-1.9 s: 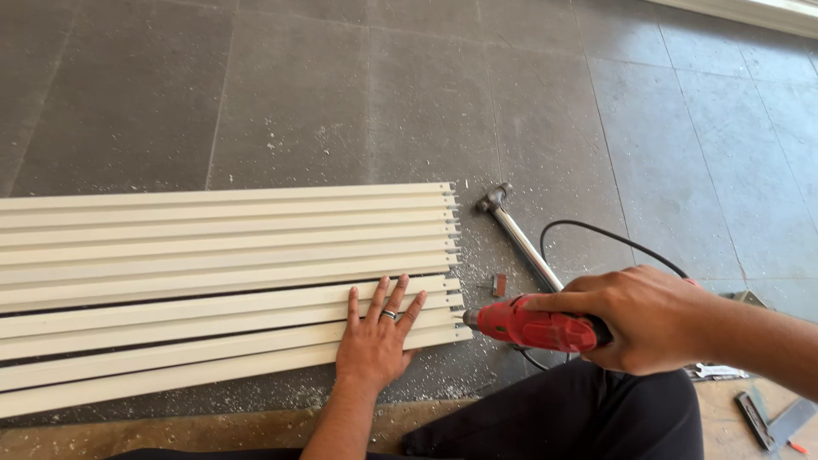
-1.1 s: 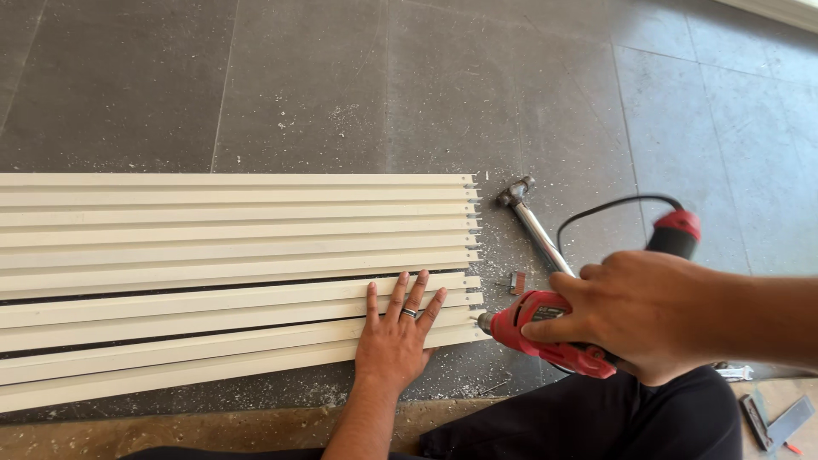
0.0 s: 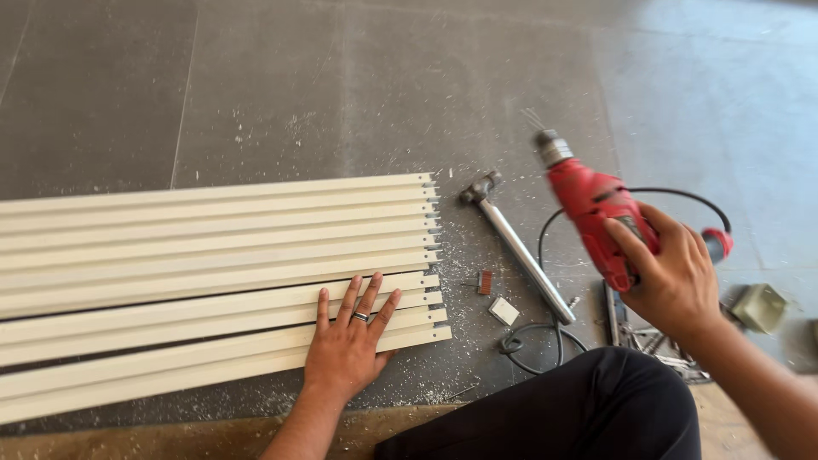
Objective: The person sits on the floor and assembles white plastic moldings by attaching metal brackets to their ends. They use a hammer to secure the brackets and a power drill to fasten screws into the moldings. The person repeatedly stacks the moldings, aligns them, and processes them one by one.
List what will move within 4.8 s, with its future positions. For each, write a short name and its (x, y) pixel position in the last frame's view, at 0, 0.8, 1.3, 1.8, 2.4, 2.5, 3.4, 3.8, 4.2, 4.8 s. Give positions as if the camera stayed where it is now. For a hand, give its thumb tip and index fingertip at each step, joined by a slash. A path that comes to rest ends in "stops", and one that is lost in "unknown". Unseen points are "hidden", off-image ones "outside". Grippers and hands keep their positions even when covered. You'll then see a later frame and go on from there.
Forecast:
red power drill: (603, 220) (594, 244) (598, 245) (597, 256) stops
pair of short white moldings: (224, 358) (216, 378) (214, 384) (228, 378) (230, 373) (225, 374) (173, 410) (180, 395) stops
left hand: (395, 355)/(397, 291) (396, 365)/(394, 297) (399, 364)/(397, 299) (396, 364)/(396, 297) (391, 361)/(394, 300) (390, 360)/(393, 301) (392, 386)/(385, 329) (389, 367)/(393, 321) (406, 355)/(384, 312) (380, 332)/(372, 323)
right hand: (613, 273)/(607, 223) (604, 291)/(597, 246) (604, 298)/(607, 243) (468, 332)/(457, 290) (450, 344)/(449, 307) (452, 344)/(449, 307) (447, 356)/(435, 331) (456, 325)/(450, 338) (452, 323)/(452, 336) (456, 321)/(457, 331)

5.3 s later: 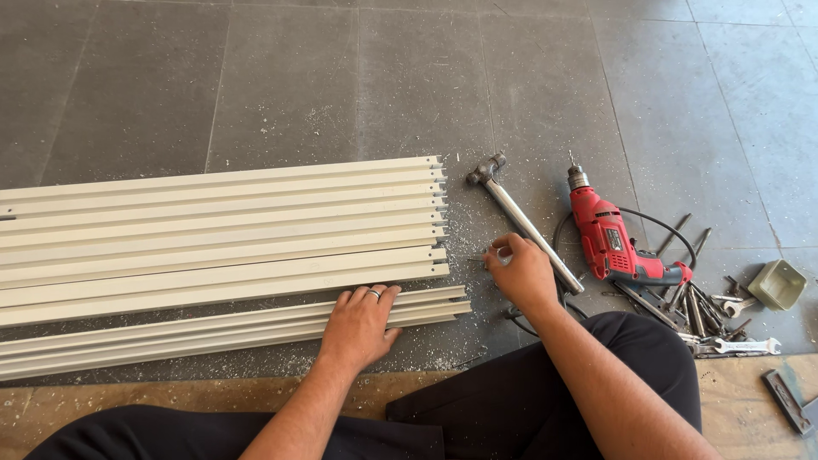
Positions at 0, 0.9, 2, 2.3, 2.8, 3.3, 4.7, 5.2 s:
ball-peen hammer with metal handle: (521, 221) (521, 221) (521, 221) (524, 223) (518, 221) (558, 199) (528, 297) (533, 267)
small reddish-brown metal bracket: (493, 256) (457, 309) (432, 331) (438, 309) (445, 304) (445, 303) hidden (433, 284)
left hand: (397, 336)/(391, 287) (452, 340)/(444, 289) (454, 356)/(432, 321) (445, 322)/(429, 304) (441, 322)/(430, 300) (444, 318)/(435, 298) (442, 321)/(435, 298) (438, 298)/(424, 281)
right hand: (486, 260)/(496, 247) (475, 308)/(450, 292) (446, 326)/(439, 282) (510, 241)/(518, 220) (517, 233)/(525, 215) (546, 216)/(545, 207) (496, 314)/(508, 291) (507, 269)/(527, 261)

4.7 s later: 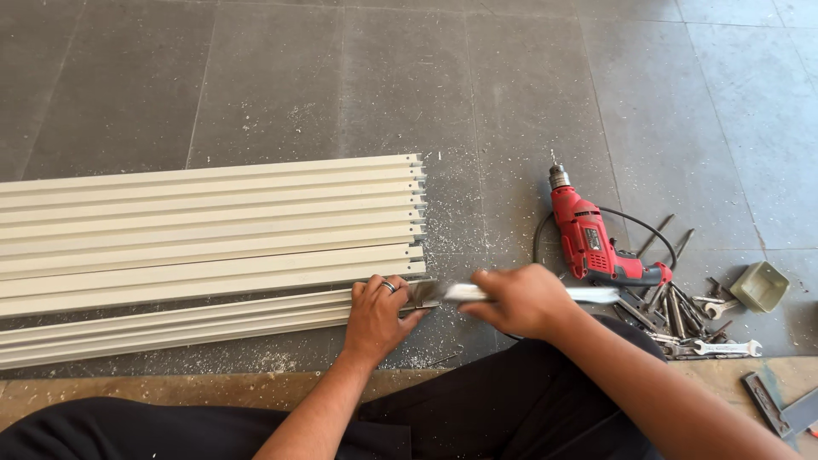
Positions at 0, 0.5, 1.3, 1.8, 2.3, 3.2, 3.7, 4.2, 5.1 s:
red power drill: (584, 236) (584, 236) (584, 236) (584, 236) (584, 236) (584, 236) (592, 231) (557, 275) (461, 303)
ball-peen hammer with metal handle: (505, 294) (512, 264) (512, 257) (509, 262) (500, 265) (509, 227) stops
small reddish-brown metal bracket: hidden (410, 281) (422, 287) (423, 287) (424, 290) (451, 251) stops
left hand: (422, 318)/(415, 295) (417, 295)/(403, 278) (420, 304)/(410, 283) (422, 302)/(413, 283) (424, 301)/(417, 280) (391, 331)/(393, 283) (398, 336)/(386, 288) (401, 341)/(388, 292) (402, 337)/(394, 291)
right hand: (471, 310)/(484, 288) (483, 266)/(503, 258) (477, 259)/(498, 253) (474, 265)/(495, 257) (474, 269)/(496, 260) (570, 273)/(604, 213) (599, 280)/(613, 216) (591, 309)/(570, 237) (521, 336)/(489, 270)

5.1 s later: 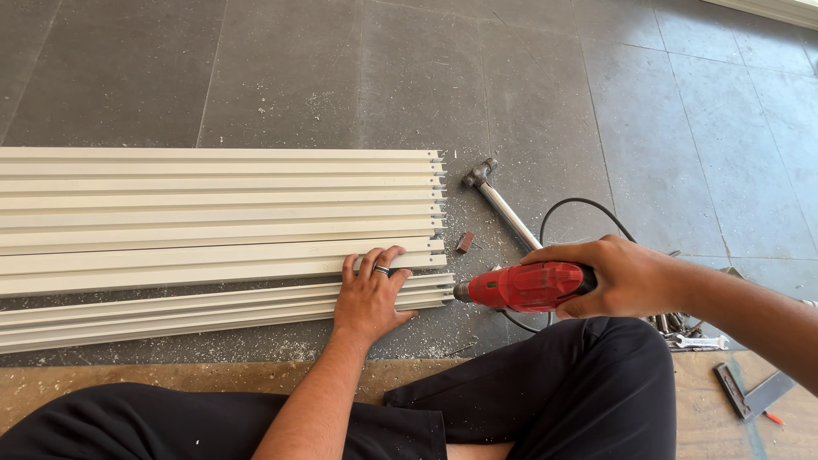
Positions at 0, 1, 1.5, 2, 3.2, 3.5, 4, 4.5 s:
red power drill: (527, 286) (498, 278) (487, 287) (488, 291) (506, 270) (498, 264) (492, 259) (480, 260)
pair of short white moldings: (217, 313) (235, 310) (228, 314) (233, 310) (231, 304) (228, 306) (231, 306) (223, 313)
right hand: (556, 320)/(520, 259) (540, 319)/(493, 260) (552, 322)/(483, 285) (554, 305)/(476, 295) (562, 294)/(486, 258) (546, 292)/(485, 250) (539, 285)/(483, 246) (559, 272)/(477, 270)

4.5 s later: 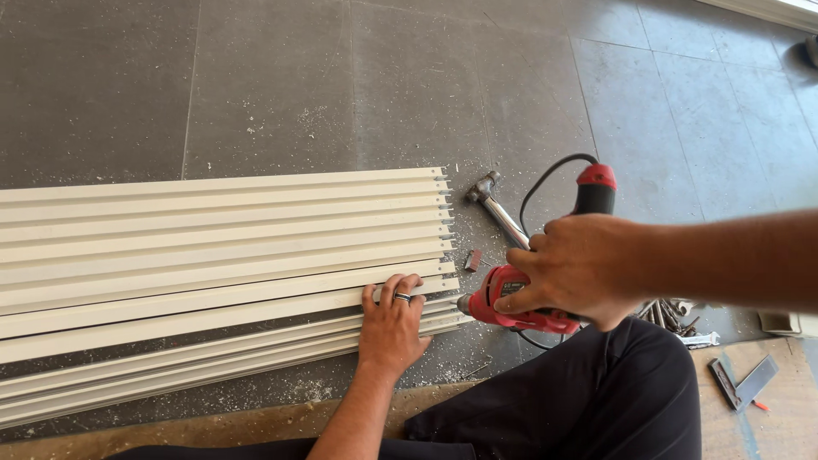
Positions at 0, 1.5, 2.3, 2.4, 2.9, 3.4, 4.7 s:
red power drill: (521, 304) (507, 294) (512, 293) (511, 293) (511, 292) (510, 292) (629, 294)
pair of short white moldings: (227, 355) (222, 347) (225, 346) (224, 347) (227, 348) (222, 344) (259, 335)
left hand: (428, 344)/(417, 307) (426, 341)/(415, 303) (427, 340)/(415, 302) (427, 339)/(415, 301) (428, 339)/(415, 301) (426, 339)/(414, 302) (405, 339)/(401, 293)
right hand: (592, 309)/(507, 307) (570, 292)/(497, 299) (573, 288)/(497, 299) (573, 289)/(496, 299) (574, 287)/(505, 291) (569, 283)/(493, 292) (634, 335)/(636, 297)

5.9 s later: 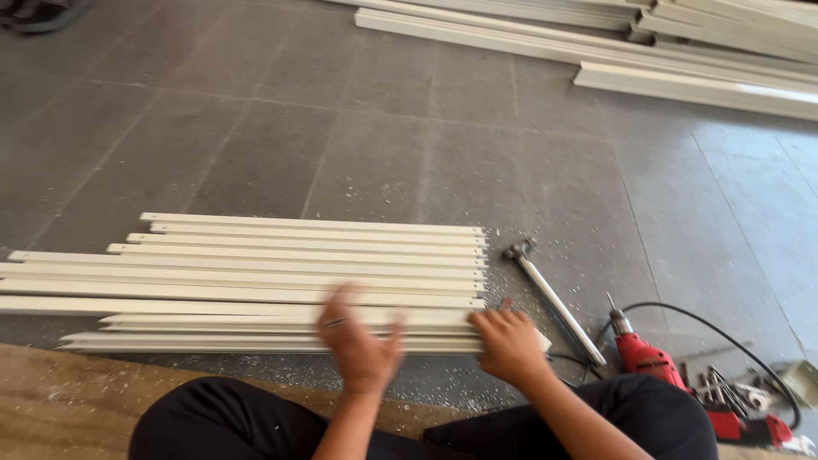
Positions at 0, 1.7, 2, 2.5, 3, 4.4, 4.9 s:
pair of short white moldings: (275, 335) (371, 212) (279, 203) (275, 358) (284, 342) (280, 342) (294, 339)
left hand: (398, 314)/(351, 290) (373, 186)/(343, 169) (361, 238)/(350, 197) (297, 322)/(308, 343) (399, 358)/(386, 315) (363, 345)/(365, 325) (363, 352)/(363, 326)
right hand: (486, 344)/(470, 315) (492, 284)/(515, 256) (490, 304)/(504, 266) (472, 346)/(448, 314) (450, 364)/(430, 325) (493, 318)/(490, 309) (483, 343)/(495, 319)

